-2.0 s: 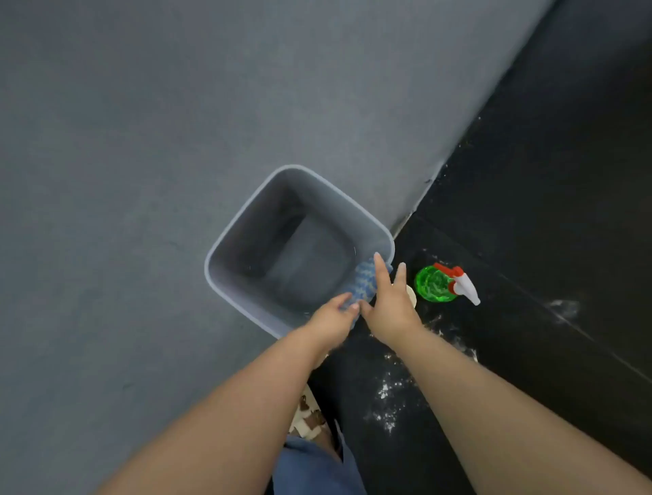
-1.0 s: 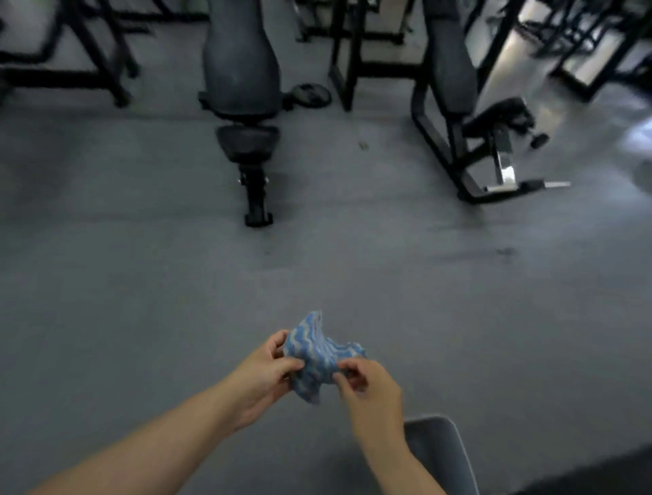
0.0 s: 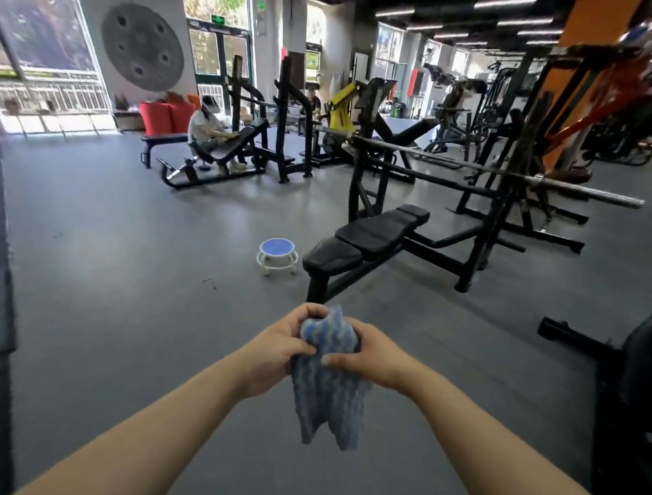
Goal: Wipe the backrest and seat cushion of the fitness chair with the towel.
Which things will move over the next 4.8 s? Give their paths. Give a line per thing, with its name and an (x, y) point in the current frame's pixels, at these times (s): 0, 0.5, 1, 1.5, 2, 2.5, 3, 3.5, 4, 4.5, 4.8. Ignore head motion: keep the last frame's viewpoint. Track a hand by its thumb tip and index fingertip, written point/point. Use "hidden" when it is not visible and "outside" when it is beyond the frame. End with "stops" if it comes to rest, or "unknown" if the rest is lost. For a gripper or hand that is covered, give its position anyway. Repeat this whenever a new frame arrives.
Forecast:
blue wavy-striped towel: (330, 380) (286, 219) (302, 188) (317, 173) (328, 157) (353, 167) (361, 170) (362, 199) (363, 213) (345, 219) (340, 230)
left hand: (315, 357)/(332, 322) (280, 209)/(290, 191) (297, 182)/(299, 171) (313, 169)/(316, 167) (328, 153)/(331, 158) (355, 162)/(355, 162) (360, 169)/(367, 165) (362, 196)/(363, 196) (366, 211)/(366, 210) (350, 215)/(350, 212) (345, 224)/(342, 225)
right hand: (319, 361)/(319, 329) (300, 212)/(305, 198) (307, 185)/(309, 182) (320, 169)/(321, 169) (334, 151)/(334, 153) (363, 164)/(369, 171) (367, 172)/(369, 170) (366, 199)/(369, 201) (367, 210)/(366, 210) (352, 214)/(351, 215) (347, 227)/(348, 229)

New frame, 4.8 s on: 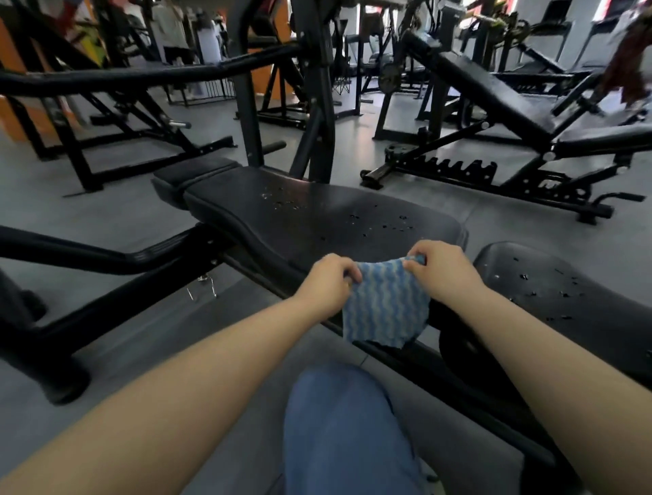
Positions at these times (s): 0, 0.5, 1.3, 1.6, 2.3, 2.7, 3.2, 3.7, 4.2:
blue wavy-striped towel: (385, 302) (420, 294) (340, 262) (345, 266) (414, 284) (369, 298) (269, 246) (247, 226) (236, 218)
left hand: (344, 278)/(359, 286) (429, 314)/(411, 274) (321, 283)/(316, 275) (320, 297)/(325, 282) (411, 297)/(432, 272) (336, 312)/(359, 290) (242, 254)/(263, 236) (242, 243)/(250, 212) (233, 232)/(238, 204)
right hand: (405, 256)/(406, 260) (448, 273)/(435, 262) (315, 264)/(342, 249) (327, 289)/(345, 293) (425, 290)/(443, 275) (345, 322)/(381, 305) (258, 288)/(281, 253) (244, 243)/(248, 212) (232, 235)/(239, 204)

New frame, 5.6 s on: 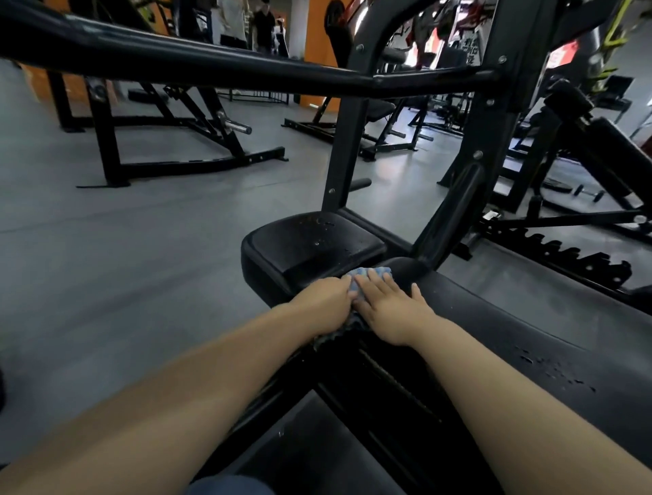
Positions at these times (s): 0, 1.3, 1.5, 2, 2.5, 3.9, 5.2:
blue wavy-striped towel: (359, 286) (390, 291) (364, 306) (308, 273) (358, 246) (271, 260) (291, 231)
left hand: (349, 290)/(347, 277) (383, 293)/(382, 267) (365, 318)/(365, 287) (312, 280)/(313, 257) (365, 263)/(374, 241) (281, 263)/(274, 243) (296, 230)/(291, 212)
right hand: (353, 295)/(354, 270) (388, 324)/(379, 303) (379, 319)/(370, 308) (358, 306)/(358, 291) (349, 295)/(353, 285) (304, 268)/(300, 262) (303, 261)/(300, 246)

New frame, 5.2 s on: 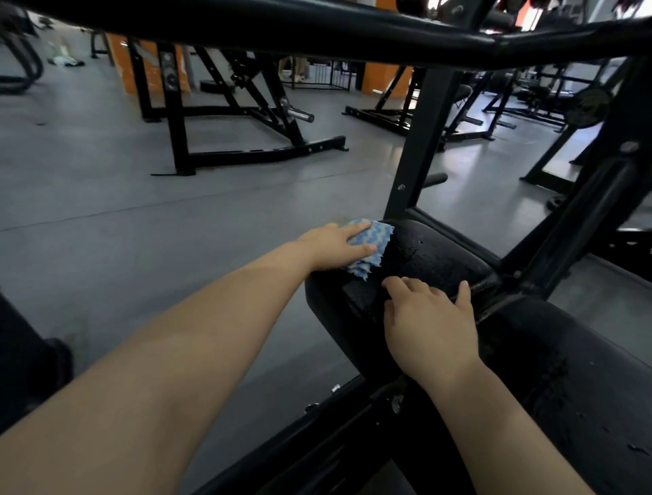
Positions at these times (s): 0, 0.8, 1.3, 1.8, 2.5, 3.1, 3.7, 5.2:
blue wavy-striped towel: (367, 245) (338, 282) (325, 293) (322, 307) (376, 349) (440, 303) (428, 322) (485, 377)
left hand: (375, 246)/(367, 219) (361, 284)/(328, 257) (289, 292)/(321, 276) (287, 317)/(320, 301) (393, 393)/(361, 342) (419, 332)/(446, 304) (402, 359)/(407, 348) (499, 382)/(491, 334)
right hand: (391, 295)/(384, 271) (395, 344)/(362, 278) (352, 335)/(317, 298) (359, 335)/(319, 314) (432, 380)/(401, 336) (524, 392)/(505, 332) (531, 399)/(495, 364) (619, 433)/(575, 376)

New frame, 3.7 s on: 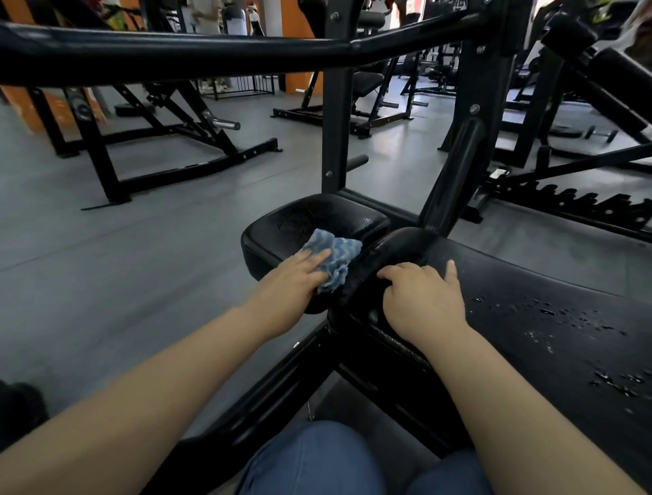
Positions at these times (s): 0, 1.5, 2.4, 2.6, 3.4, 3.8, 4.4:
blue wavy-striped towel: (332, 257) (373, 282) (363, 298) (374, 323) (350, 310) (366, 325) (394, 360)
left hand: (317, 285)/(324, 281) (378, 280)/(375, 254) (382, 320)/(363, 275) (410, 364)/(394, 302) (376, 308)/(328, 291) (391, 319)/(340, 312) (410, 354)/(382, 358)
right hand: (392, 281)/(376, 271) (441, 285)/(422, 264) (424, 289)/(405, 264) (440, 308)/(418, 283) (448, 379)/(426, 327) (468, 384)/(439, 338) (498, 378)/(464, 345)

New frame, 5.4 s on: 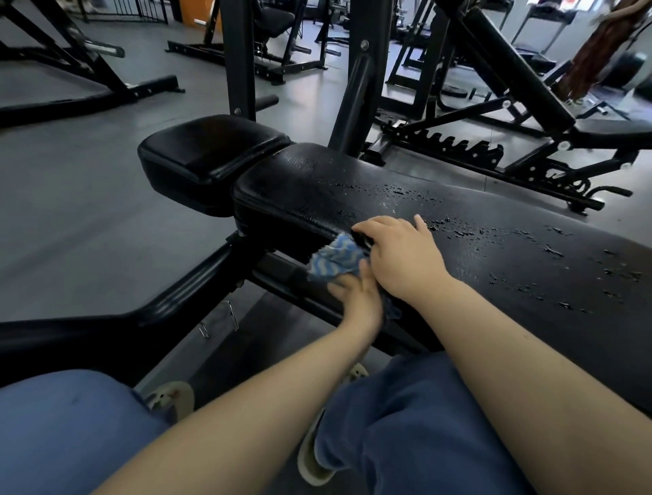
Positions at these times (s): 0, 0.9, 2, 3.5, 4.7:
blue wavy-striped towel: (340, 261) (372, 276) (557, 375) outside (620, 428)
left hand: (332, 306)/(324, 290) (333, 286)/(345, 236) (469, 325)/(497, 304) (570, 413)/(632, 393) (543, 434)/(640, 425)
right hand: (372, 244)/(351, 222) (345, 338)/(356, 297) (577, 382)/(586, 345) outside (629, 426)/(648, 471)

